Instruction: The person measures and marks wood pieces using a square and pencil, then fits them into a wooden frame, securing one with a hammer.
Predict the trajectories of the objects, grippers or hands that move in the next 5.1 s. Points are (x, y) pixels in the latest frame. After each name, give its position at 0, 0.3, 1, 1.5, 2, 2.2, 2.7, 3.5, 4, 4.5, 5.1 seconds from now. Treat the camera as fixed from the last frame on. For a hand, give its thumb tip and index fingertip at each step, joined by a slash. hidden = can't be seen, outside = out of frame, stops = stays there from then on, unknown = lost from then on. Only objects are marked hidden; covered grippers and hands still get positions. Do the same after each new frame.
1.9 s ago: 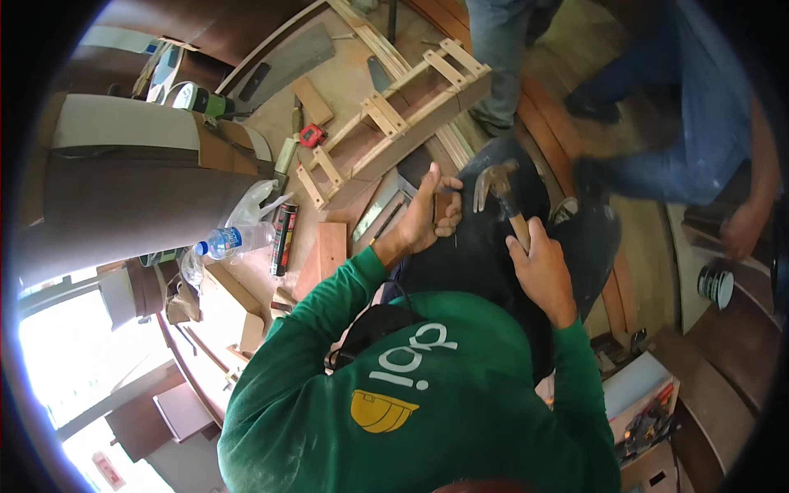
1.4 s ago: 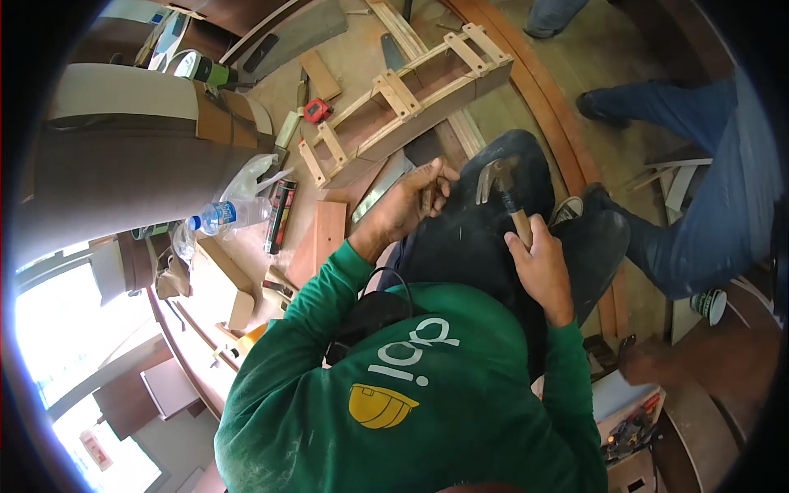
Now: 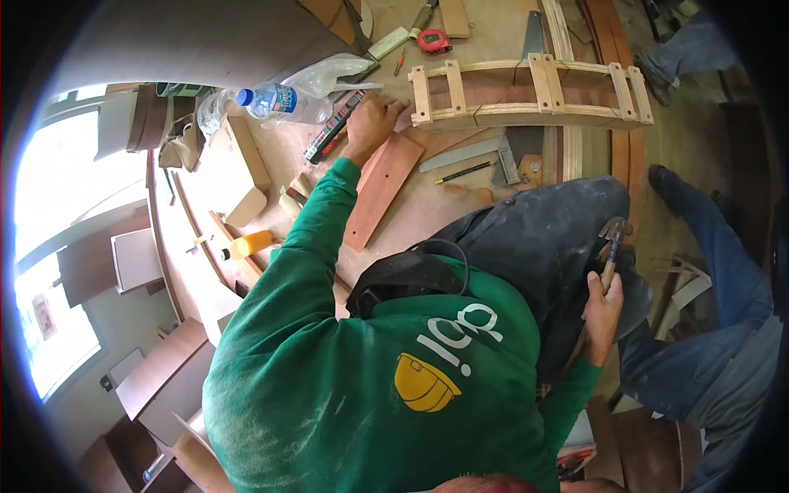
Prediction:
claw hammer with wooden handle: (609, 269) (609, 267) (604, 267) (604, 269) (608, 270) (623, 278) (651, 221) (604, 155) (598, 150) (606, 149) (602, 154)
small reddish wood block: (402, 120) hidden hidden hidden (371, 117) stops
small reddish wood block: hidden hidden hidden hidden (486, 173) (508, 169) (551, 160) (542, 157) stops
left hand: (405, 105)/(395, 104) (393, 143)/(380, 131) (391, 154)/(384, 124) (397, 138)/(391, 122) (496, 168)/(492, 163) (556, 153)/(552, 156) (556, 173)/(546, 153) (550, 170)/(540, 159) stops
right hand: (594, 270)/(597, 279) (593, 269)/(594, 275) (594, 256)/(593, 258) (593, 260)/(592, 262) (600, 262)/(599, 260) (619, 263)/(617, 260) (644, 216)/(647, 205) (599, 157)/(595, 142) stops

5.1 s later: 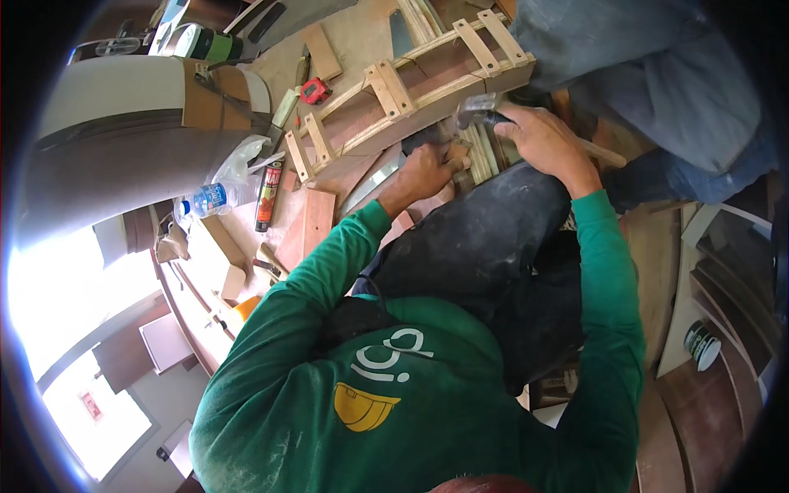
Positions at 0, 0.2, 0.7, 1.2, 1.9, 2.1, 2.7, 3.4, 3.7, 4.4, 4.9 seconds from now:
claw hammer with wooden handle: (508, 122) (506, 133) (501, 126) (512, 132) (549, 211) (524, 208) (498, 220) (482, 237) (487, 223) (495, 222) (494, 225)
small reddish wood block: (456, 154) (456, 154) (458, 153) (460, 154) (454, 155) (451, 150) (443, 138) (430, 177) (422, 194) (300, 194) (292, 201)
left hand: (470, 163)/(454, 155) (466, 163)/(455, 155) (469, 161)/(455, 158) (469, 165)/(455, 151) (437, 117)/(482, 130) (459, 141)/(481, 138) (473, 144)/(461, 161) (429, 178)/(444, 194) (449, 198)/(450, 196) (309, 191)/(309, 193) (305, 183)/(301, 183)
right hand: (501, 126)/(499, 111) (496, 132)/(496, 117) (494, 133)/(494, 119) (499, 132)/(505, 122) (528, 198)/(547, 189) (512, 192)/(540, 181) (483, 214)/(505, 207) (475, 240)/(492, 230) (476, 232)/(491, 222) (477, 219)/(492, 208) (478, 224)/(489, 215)

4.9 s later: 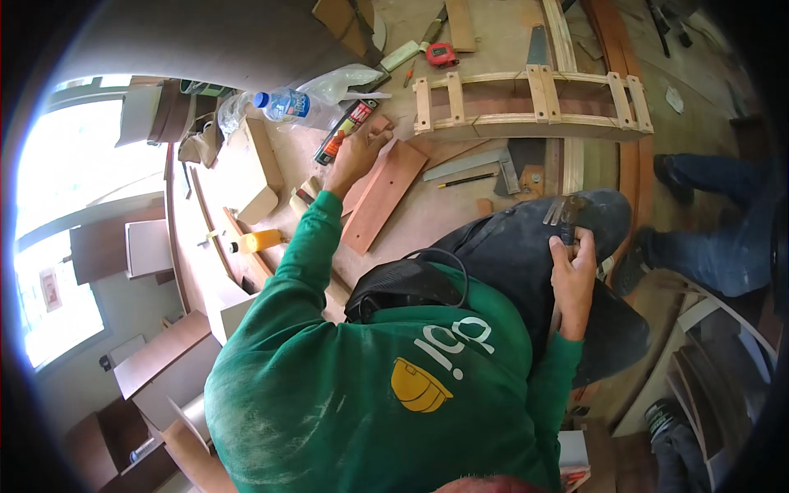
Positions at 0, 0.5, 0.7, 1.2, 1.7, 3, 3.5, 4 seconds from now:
claw hammer with wooden handle: (566, 244) (565, 241) (525, 231) (463, 189) (464, 199) stops
reddish wood board with holes: (383, 197) (383, 197) (390, 198) (351, 196) (350, 171) (453, 102) (490, 89) (496, 89)
left hand: (390, 135)/(379, 134) (374, 163)/(357, 138) (400, 187)/(375, 151) (367, 169)/(364, 158) (380, 145)/(371, 126) (392, 118)/(385, 107) (422, 100)/(407, 88) (438, 101)/(415, 78)
right hand: (556, 238)/(564, 235) (554, 237)/(564, 232) (518, 228)/(521, 213) (446, 196)/(436, 187) (467, 176)/(469, 158) (590, 205)/(589, 194) stops

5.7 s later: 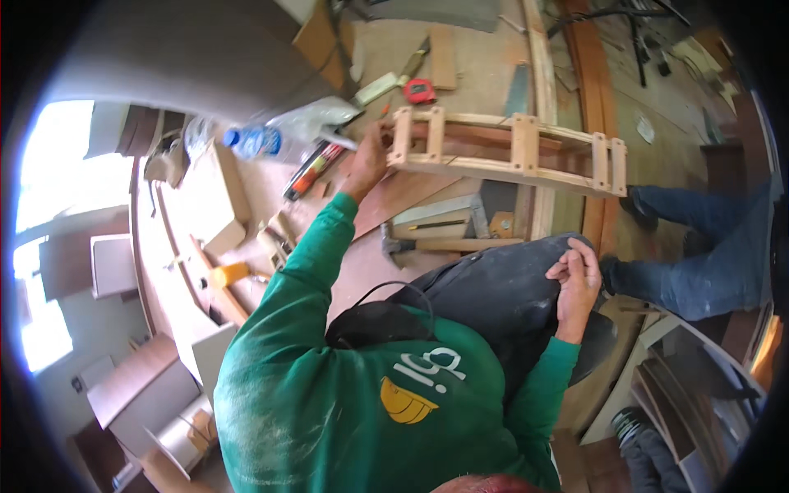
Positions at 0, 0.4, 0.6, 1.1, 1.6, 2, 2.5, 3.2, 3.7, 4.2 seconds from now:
short light wood plank: (441, 58) (441, 58) (441, 58) (449, 26) (319, 163) (371, 144) (408, 138) (442, 152) (455, 183) (456, 178)
left hand: (398, 143)/(388, 126) (375, 148)/(372, 135) (435, 63)/(412, 52) (441, 46)/(426, 31) (295, 188)/(289, 171) (363, 151)/(362, 138) (391, 144)/(391, 138) (404, 153)/(405, 143) (414, 165)/(407, 150) (416, 158)/(403, 151)
right hand: (573, 250)/(568, 239) (582, 257)/(577, 244) (582, 252)/(577, 240) (576, 253)/(571, 241) (576, 253)/(571, 241) (549, 233)/(555, 214) (511, 203)/(515, 186) (516, 184)/(537, 162) (530, 198)/(543, 179) (532, 195)/(543, 178)

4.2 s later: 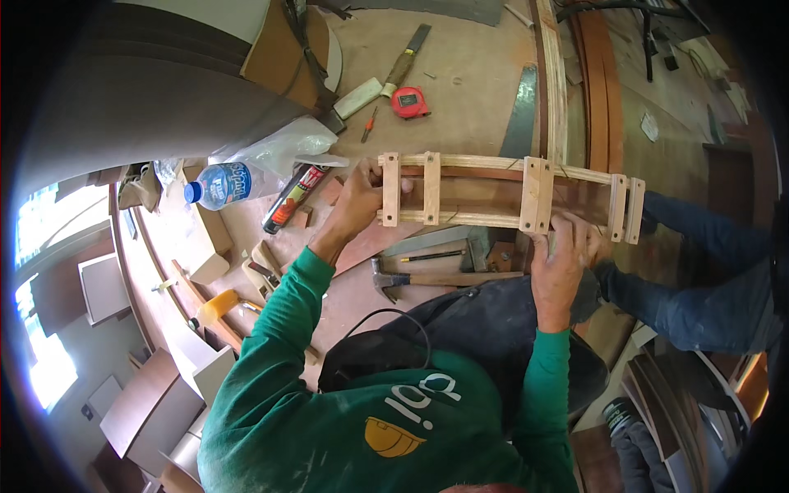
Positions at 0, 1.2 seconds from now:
short light wood plank: (454, 206) (313, 224)
left hand: (409, 183)/(393, 171) (267, 235)/(280, 229)
right hand: (538, 234)/(553, 218) (540, 215)/(558, 204)

